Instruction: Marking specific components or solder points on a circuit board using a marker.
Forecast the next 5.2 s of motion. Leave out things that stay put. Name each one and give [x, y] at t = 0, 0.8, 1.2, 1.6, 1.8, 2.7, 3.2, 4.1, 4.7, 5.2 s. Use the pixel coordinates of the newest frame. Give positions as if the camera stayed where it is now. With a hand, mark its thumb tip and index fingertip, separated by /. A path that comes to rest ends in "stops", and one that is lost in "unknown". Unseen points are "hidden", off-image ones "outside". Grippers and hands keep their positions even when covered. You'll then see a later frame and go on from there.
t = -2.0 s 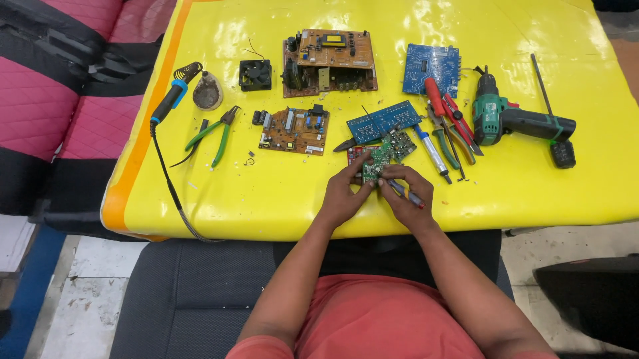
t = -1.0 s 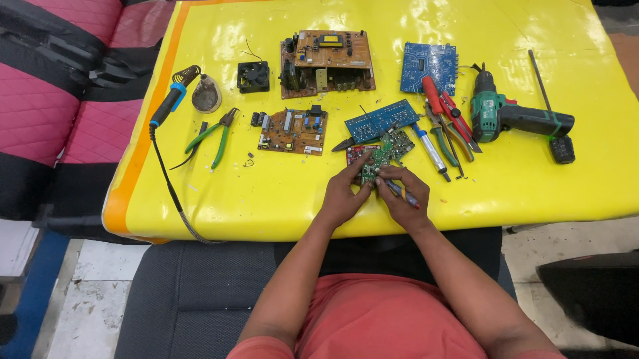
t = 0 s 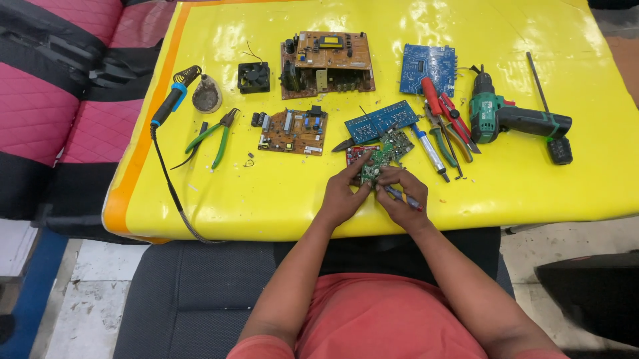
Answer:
gray-blue marker with red end: [401, 196] [401, 197] [399, 198] [398, 198] [397, 197] [403, 188] [401, 188] [403, 193] [422, 183] [408, 190]
left hand: [368, 185]/[370, 150] [367, 185]/[370, 149] [366, 185]/[369, 150] [366, 185]/[369, 150] [367, 184]/[370, 150] [363, 181]/[359, 147] [363, 180]/[359, 147] [365, 181]/[361, 146] [361, 175]/[349, 141] [363, 177]/[350, 144]
right hand: [378, 184]/[380, 182] [377, 183]/[380, 180] [376, 184]/[379, 182] [375, 183]/[379, 182] [377, 182]/[379, 180] [378, 177]/[383, 173] [376, 178]/[381, 172] [378, 180]/[383, 178] [405, 166]/[395, 159] [392, 176]/[384, 164]

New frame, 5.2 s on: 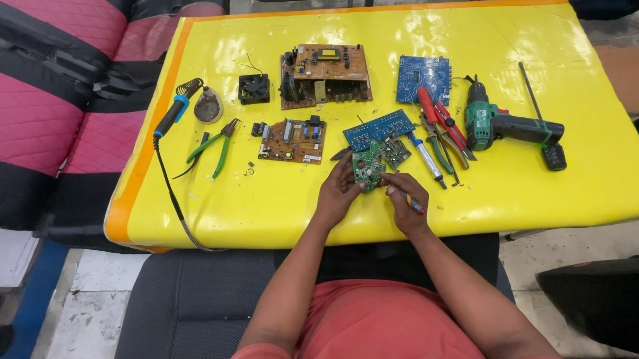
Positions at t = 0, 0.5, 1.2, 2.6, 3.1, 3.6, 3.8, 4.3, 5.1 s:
gray-blue marker with red end: [406, 197] [400, 196] [401, 195] [408, 192] [411, 190] stops

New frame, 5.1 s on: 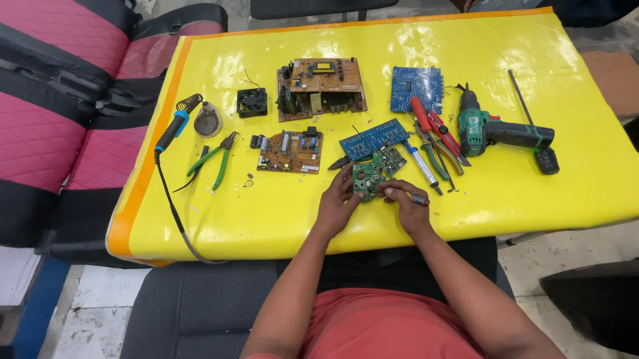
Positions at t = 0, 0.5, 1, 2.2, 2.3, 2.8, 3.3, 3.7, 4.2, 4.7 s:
left hand: [360, 195]/[350, 163] [359, 195]/[349, 163] [359, 194]/[348, 163] [359, 195]/[350, 161] [359, 195]/[350, 161] [358, 196]/[352, 162] [357, 194]/[349, 161] [356, 194]/[348, 164] [361, 196]/[350, 165] [366, 187]/[365, 176]
right hand: [388, 191]/[380, 186] [390, 191]/[383, 185] [387, 192]/[381, 186] [385, 192]/[381, 187] [387, 193]/[382, 188] [388, 191]/[384, 185] [393, 185]/[387, 178] [382, 189]/[388, 171] [380, 196]/[391, 179] [381, 193]/[390, 181]

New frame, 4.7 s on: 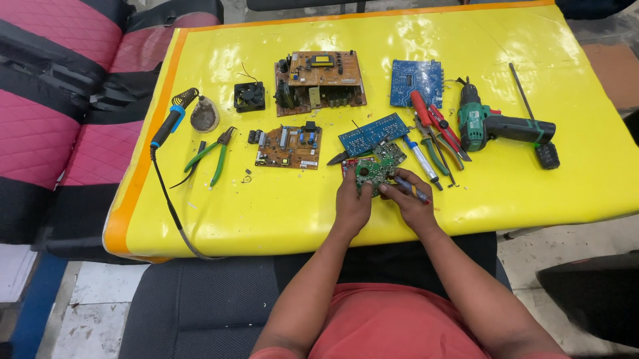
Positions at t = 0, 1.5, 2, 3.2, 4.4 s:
right hand: [381, 187]/[391, 175] [384, 184]/[391, 173] [384, 175]/[388, 176] [387, 174]/[389, 172] [403, 173]/[402, 160]

